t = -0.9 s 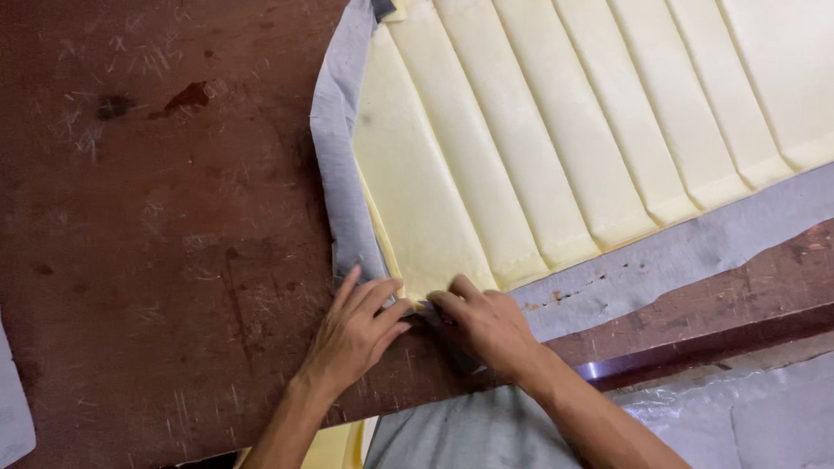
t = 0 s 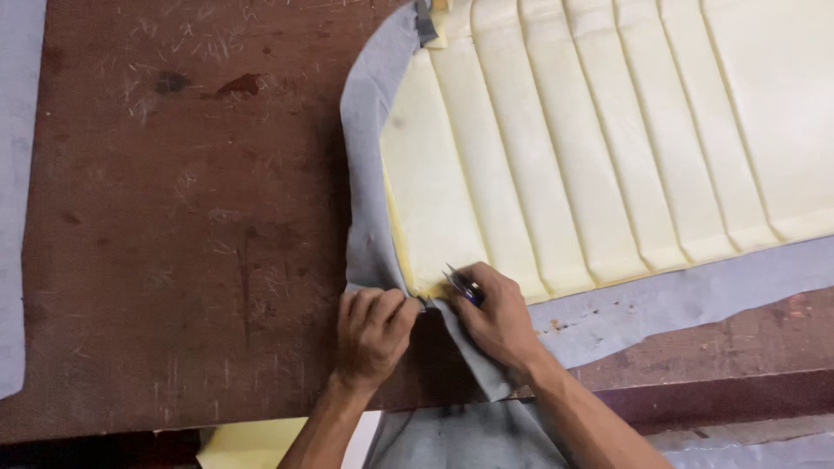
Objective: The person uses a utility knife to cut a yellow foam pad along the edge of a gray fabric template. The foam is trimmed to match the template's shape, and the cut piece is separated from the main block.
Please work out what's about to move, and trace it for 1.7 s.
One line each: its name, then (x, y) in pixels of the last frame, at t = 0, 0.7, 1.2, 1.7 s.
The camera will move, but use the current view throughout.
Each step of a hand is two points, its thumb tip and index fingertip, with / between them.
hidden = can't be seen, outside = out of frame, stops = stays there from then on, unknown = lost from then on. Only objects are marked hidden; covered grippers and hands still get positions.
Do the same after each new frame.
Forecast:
small black thread snips: (464, 287) (453, 315) (494, 298) (515, 268)
ribbed yellow foam pad with gray fabric border: (599, 156) (606, 160) (623, 156) (627, 156)
left hand: (411, 305)/(413, 297) (428, 303)/(411, 325) (453, 310)/(464, 328) (467, 288)/(462, 295)
right hand: (449, 290)/(455, 280) (450, 315)/(452, 299) (485, 310)/(477, 281) (494, 279)/(490, 274)

